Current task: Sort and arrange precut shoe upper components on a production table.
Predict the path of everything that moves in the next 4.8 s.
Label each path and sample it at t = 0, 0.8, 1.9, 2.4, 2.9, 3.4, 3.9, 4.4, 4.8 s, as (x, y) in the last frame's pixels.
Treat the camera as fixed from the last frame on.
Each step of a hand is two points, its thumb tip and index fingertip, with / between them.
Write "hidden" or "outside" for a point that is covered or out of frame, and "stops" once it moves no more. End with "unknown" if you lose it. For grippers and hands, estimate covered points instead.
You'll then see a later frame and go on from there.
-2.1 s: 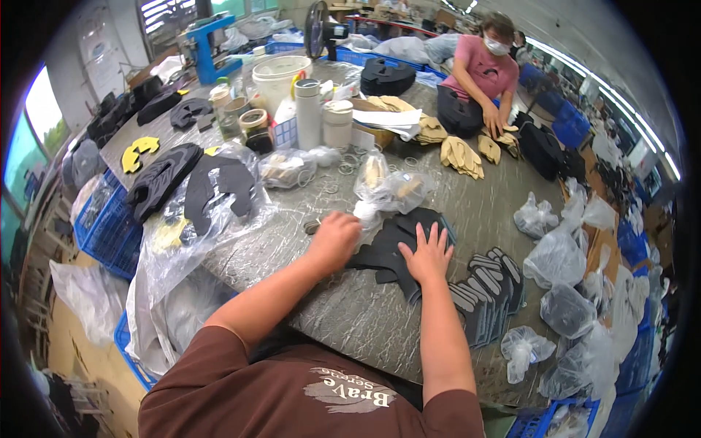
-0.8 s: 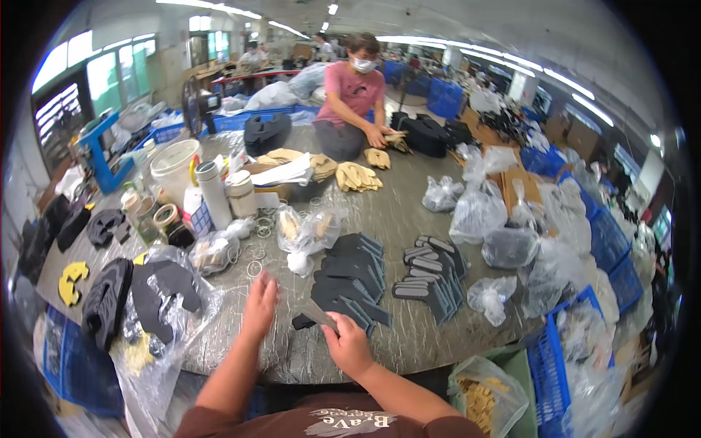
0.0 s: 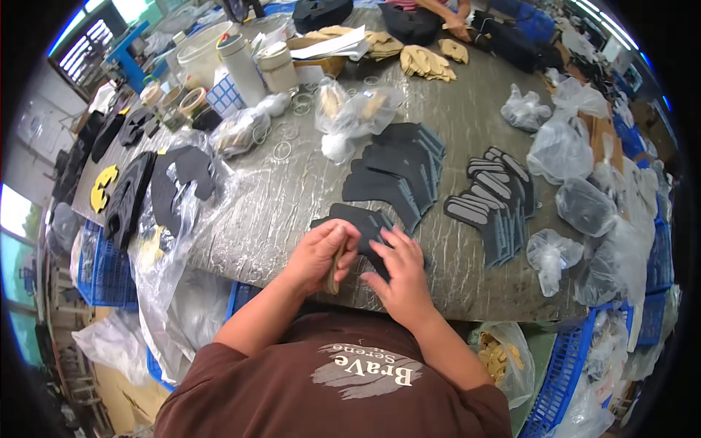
bundle of gray adhesive strips: (334, 272) (362, 270) (342, 285) (321, 290) (288, 272) (295, 265) (302, 265) (310, 275) (318, 283)
black L-shaped shoe piece: (367, 245) (367, 245) (367, 245) (367, 245) (348, 244) (351, 266) (351, 268) (351, 269) (445, 248)
gray adhesive strip: hidden hidden (360, 268) (344, 264) (322, 235) (335, 269) (336, 269) (337, 267) (425, 238)
left hand: (331, 221)/(351, 232) (368, 285)/(381, 250) (353, 252)/(356, 252) (330, 249)/(331, 247) (299, 248)/(295, 247) (311, 269)/(310, 270) (316, 270)/(313, 271) (313, 270)/(312, 267) (334, 271)/(335, 258)
right hand: (360, 281)/(374, 244) (366, 282)/(366, 282) (395, 268)/(391, 262) (362, 285)/(367, 279) (359, 268)/(361, 244) (364, 294)/(362, 284) (364, 293)/(364, 287) (365, 291)/(365, 282) (452, 260)/(455, 248)

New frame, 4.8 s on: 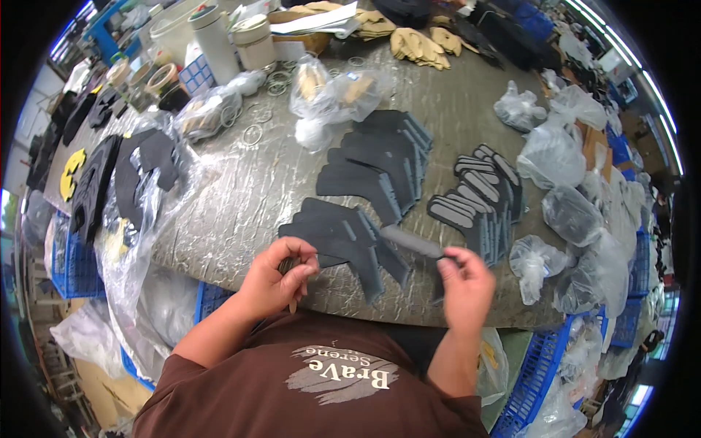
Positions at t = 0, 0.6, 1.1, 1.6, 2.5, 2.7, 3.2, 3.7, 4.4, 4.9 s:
bundle of gray adhesive strips: (291, 285) hidden hidden (284, 268) hidden hidden (301, 248) (320, 258) (353, 273) (344, 287)
black L-shaped shoe piece: (432, 253) (469, 242) (469, 242) (469, 242) (469, 242) (469, 242) (469, 242) hidden hidden hidden
black L-shaped shoe piece: (348, 252) (348, 252) (348, 252) (352, 258) (346, 253) (346, 254) (374, 265) (466, 244) stops
gray adhesive strip: (411, 241) (454, 223) stops
gray adhesive strip: hidden hidden (359, 304) (332, 245) (333, 245) (333, 246) (358, 262) (453, 229) stops
left hand: (310, 272)/(311, 257) (367, 326)/(373, 262) (345, 296)/(350, 284) (305, 240)/(302, 237) (309, 242)/(305, 239) (309, 243)/(306, 236) (313, 241)/(312, 240) (374, 299)/(383, 251) (356, 293)/(368, 255) (360, 295)/(370, 263)
right hand: (436, 265)/(441, 252) (348, 297)/(348, 297) (359, 290)/(355, 291) (363, 277)/(361, 266) (362, 278)/(360, 271) (360, 277)/(361, 272) (393, 275)/(400, 269) (356, 289)/(358, 279) (349, 286)/(344, 287) (353, 288)/(353, 289)

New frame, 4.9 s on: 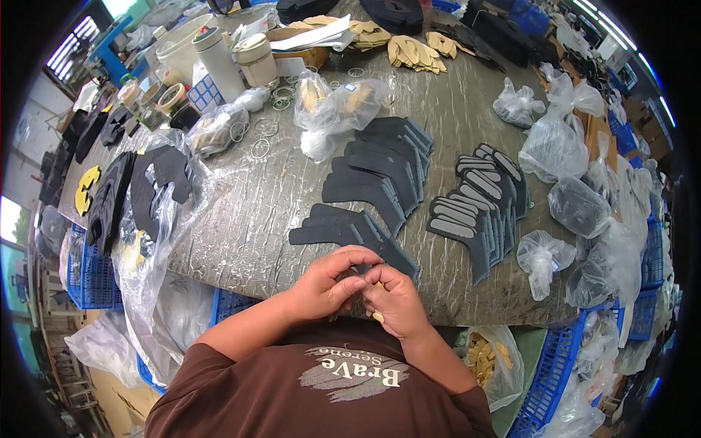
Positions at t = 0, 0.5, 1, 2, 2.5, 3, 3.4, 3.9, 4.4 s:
bundle of gray adhesive strips: (350, 287) (293, 285) (270, 284) hidden hidden (344, 290) (337, 298) (329, 307) (331, 305)
black L-shaped shoe piece: (341, 235) (377, 251) (358, 277) (348, 284) (365, 285) (461, 237) stops
gray adhesive strip: hidden (333, 244) (308, 240) (334, 278) (348, 278) (445, 222) stops
yellow backing paper scraps: (378, 303) (434, 259) hidden hidden hidden hidden (372, 289) (368, 301) (368, 301)
left hand: (366, 294)/(375, 263) (308, 250)/(305, 244) (285, 248)/(282, 248) (316, 282)/(312, 284) (319, 273)/(318, 265) (361, 310)/(357, 254) (369, 325)/(376, 260) (350, 276)/(359, 271) (349, 278)/(356, 270)
right hand: (361, 288)/(361, 289) (418, 252)/(424, 246) (371, 289)/(376, 267) (362, 303)/(363, 298) (387, 289)/(392, 276) (362, 291)/(361, 287) (346, 300)/(346, 299) (344, 296)/(341, 298) (344, 294)/(339, 295)

